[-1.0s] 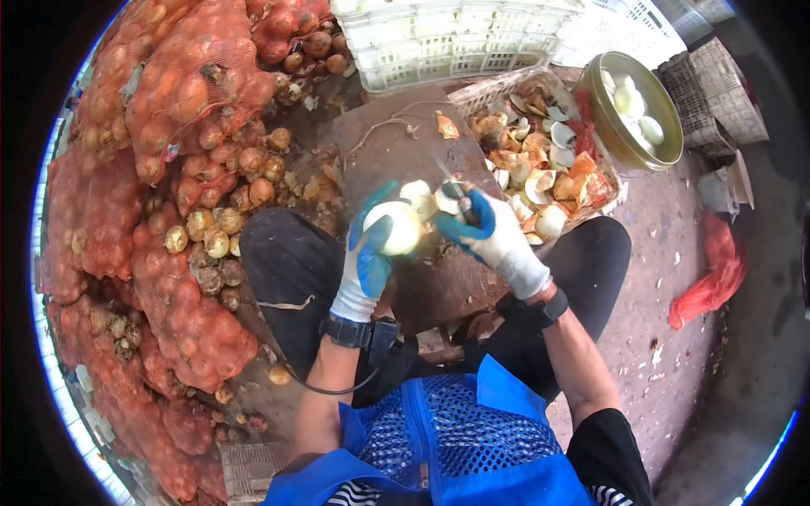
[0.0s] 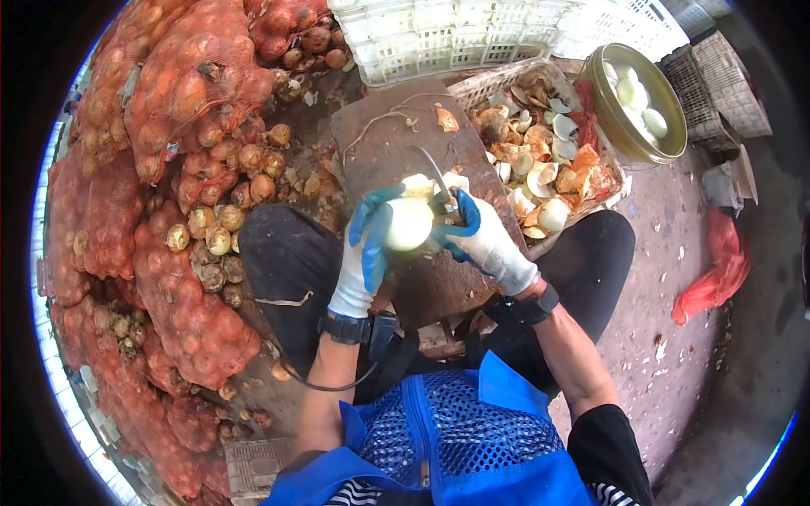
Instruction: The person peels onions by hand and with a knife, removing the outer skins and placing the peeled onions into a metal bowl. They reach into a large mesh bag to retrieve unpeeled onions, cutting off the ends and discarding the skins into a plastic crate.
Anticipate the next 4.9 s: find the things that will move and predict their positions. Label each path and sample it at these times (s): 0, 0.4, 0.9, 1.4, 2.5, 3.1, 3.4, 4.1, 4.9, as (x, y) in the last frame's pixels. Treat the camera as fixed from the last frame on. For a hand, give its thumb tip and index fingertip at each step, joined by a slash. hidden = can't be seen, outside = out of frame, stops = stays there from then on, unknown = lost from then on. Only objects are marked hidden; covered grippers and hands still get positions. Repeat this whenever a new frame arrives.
peeled white onion: (406, 224) (398, 221) (385, 215) (387, 213) (397, 222) (388, 225) (417, 228) (499, 76) hidden
small knife: (439, 180) (444, 181) (430, 231) (431, 225) (419, 200) (477, 180) (434, 212) hidden hidden
left hand: (392, 211)/(404, 195) (391, 219)/(393, 193) (405, 231)/(390, 193) (407, 229)/(386, 196) (394, 219)/(393, 188) (365, 211)/(380, 182) (395, 206)/(410, 187) (433, 244)/(438, 222) (246, 233)/(245, 225)
right hand: (434, 233)/(433, 210) (449, 215)/(452, 193) (456, 255)/(450, 238) (453, 255)/(447, 229) (413, 236)/(415, 208) (475, 223)/(482, 182) (431, 265)/(442, 211) (520, 95)/(506, 99) (461, 202)/(460, 183)

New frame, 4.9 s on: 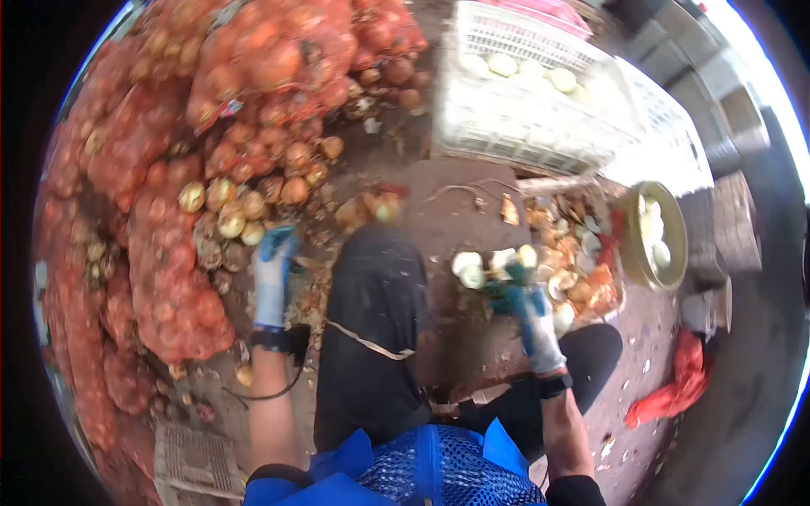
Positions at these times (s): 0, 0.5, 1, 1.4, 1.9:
unpeeled yellow onion: (385, 206) (385, 206) (376, 235) (370, 259) (298, 194)
left hand: (292, 239)/(291, 229) (348, 233)/(344, 220) (391, 214)/(401, 199) (366, 271)/(365, 243) (299, 203)/(295, 174)
right hand: (518, 295)/(516, 277) (486, 284)/(493, 267) (487, 288)/(495, 272) (485, 286)/(493, 270) (480, 281)/(486, 262)

